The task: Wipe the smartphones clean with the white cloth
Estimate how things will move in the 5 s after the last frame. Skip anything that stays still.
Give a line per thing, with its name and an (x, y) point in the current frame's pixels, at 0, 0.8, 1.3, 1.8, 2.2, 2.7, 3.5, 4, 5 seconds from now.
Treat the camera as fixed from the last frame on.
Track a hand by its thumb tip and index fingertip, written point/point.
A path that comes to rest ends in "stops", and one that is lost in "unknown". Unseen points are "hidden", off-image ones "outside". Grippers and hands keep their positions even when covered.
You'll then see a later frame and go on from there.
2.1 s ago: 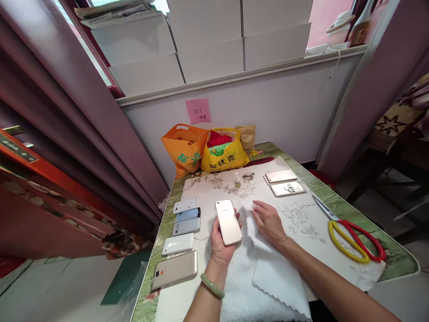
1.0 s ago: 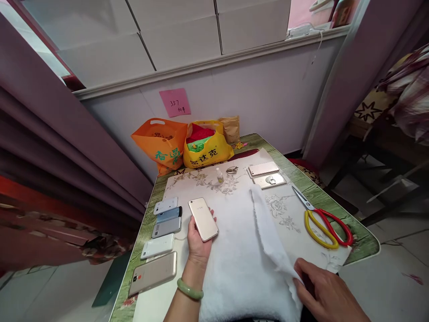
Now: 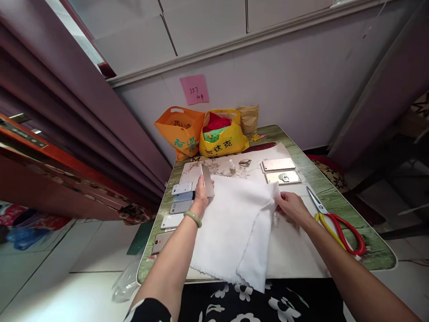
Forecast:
gold smartphone: (207, 181) (207, 205) (222, 200) (223, 200) (219, 193) (220, 203) stops
white cloth: (236, 228) (243, 232) (246, 240) (242, 232) (228, 239) (228, 239) (228, 242) (225, 240) (230, 239)
left hand: (201, 175)/(207, 175) (199, 201)/(208, 194) (214, 197)/(222, 189) (215, 196)/(223, 189) (214, 200)/(222, 199) (216, 198)/(225, 193) (216, 199)/(226, 195) (216, 198)/(226, 193) (212, 198)/(220, 190)
right hand: (277, 199)/(276, 205) (267, 265)/(261, 268) (280, 204)/(286, 199) (265, 187)/(266, 191) (227, 206)/(223, 202) (220, 214)/(223, 191) (224, 220)/(219, 202) (221, 208)/(219, 190) (244, 171)/(246, 172)

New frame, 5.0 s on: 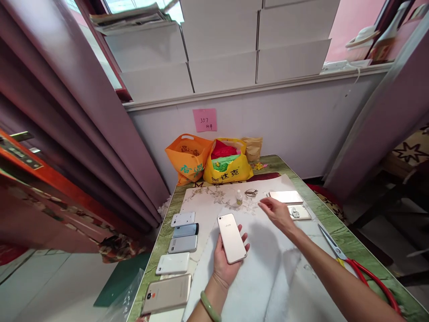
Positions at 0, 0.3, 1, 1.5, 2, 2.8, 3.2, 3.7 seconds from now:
small clear spray bottle: (239, 198) (238, 197) (251, 230) (248, 240) (248, 225) (240, 193) (239, 196) (239, 197)
left hand: (224, 234)/(232, 225) (222, 235)/(231, 226) (225, 232)/(239, 227) (227, 233)/(237, 228) (228, 233)/(239, 230) (225, 234)/(235, 226) (225, 233)/(236, 226) (228, 231)/(236, 223)
right hand: (260, 205)/(260, 206) (236, 198)/(238, 196) (248, 237)/(246, 219) (248, 244)/(243, 228) (246, 230)/(243, 217) (238, 196)/(239, 193) (238, 203)/(238, 195) (319, 224)/(319, 229)

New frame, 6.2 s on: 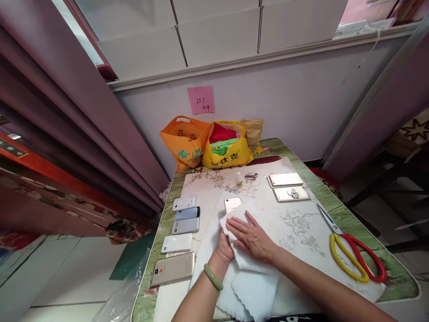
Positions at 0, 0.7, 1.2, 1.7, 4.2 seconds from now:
white cloth: (251, 267) (250, 264) (250, 271) (247, 258) (246, 271)
right hand: (237, 240)/(227, 225) (235, 235)/(227, 218) (237, 240)/(225, 233) (235, 214)/(225, 203) (229, 227)/(233, 204)

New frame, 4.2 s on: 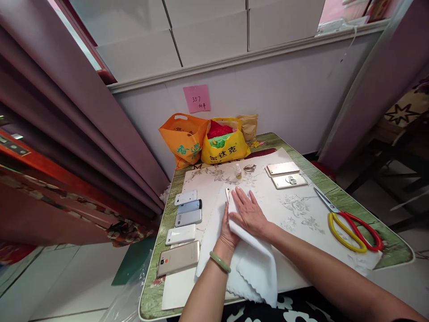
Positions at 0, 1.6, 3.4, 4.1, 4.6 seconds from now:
gold smartphone: hidden (234, 209) (232, 196) (233, 197) (238, 209)
white cloth: (249, 252) (251, 249) (248, 261) (249, 261) (252, 248)
right hand: (230, 213)/(233, 192) (236, 208)/(237, 190) (225, 235)/(224, 209) (228, 237)/(226, 210) (240, 195)/(240, 186)

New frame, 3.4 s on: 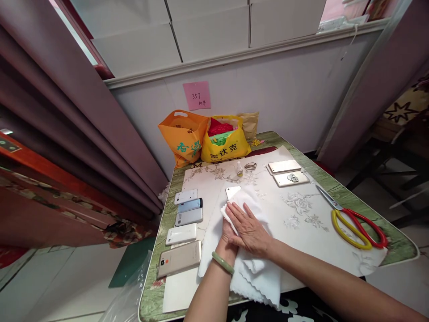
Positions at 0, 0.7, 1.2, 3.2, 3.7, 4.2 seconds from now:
gold smartphone: (233, 194) (234, 195) (240, 207) (236, 207) (236, 203) hidden
white cloth: (251, 259) (253, 259) (255, 246) (256, 250) (254, 245) (255, 252)
left hand: (229, 209)/(236, 200) (230, 208)/(237, 200) (234, 201)/(244, 196) (233, 203)/(243, 197) (236, 200)/(250, 196) (232, 205)/(238, 196)
right hand: (227, 233)/(226, 207) (230, 235)/(228, 208) (242, 193)/(241, 184) (243, 208)/(242, 191) (236, 194)/(237, 180) (234, 213)/(231, 196)

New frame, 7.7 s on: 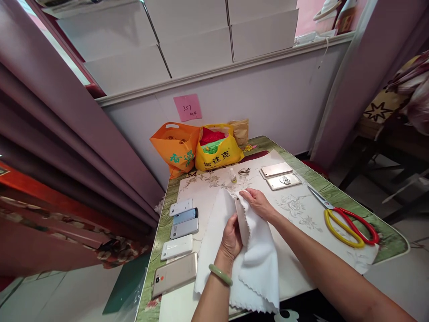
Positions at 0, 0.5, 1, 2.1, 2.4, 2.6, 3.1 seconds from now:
gold smartphone: (241, 220) (235, 211) (232, 212) (228, 197) (230, 198) (233, 208) (241, 227)
white cloth: (255, 250) (256, 252) (261, 242) (255, 243) (259, 249) stops
left hand: (237, 212)/(246, 209) (236, 210)/(239, 209) (228, 206)/(226, 204) (219, 190)/(225, 198) (223, 198)/(229, 204) (225, 208)/(229, 215) (248, 209)/(246, 216)
right hand: (240, 192)/(248, 200) (246, 193)/(239, 203) (269, 191)/(260, 188) (246, 199)/(241, 207) (250, 197)/(244, 201) stops

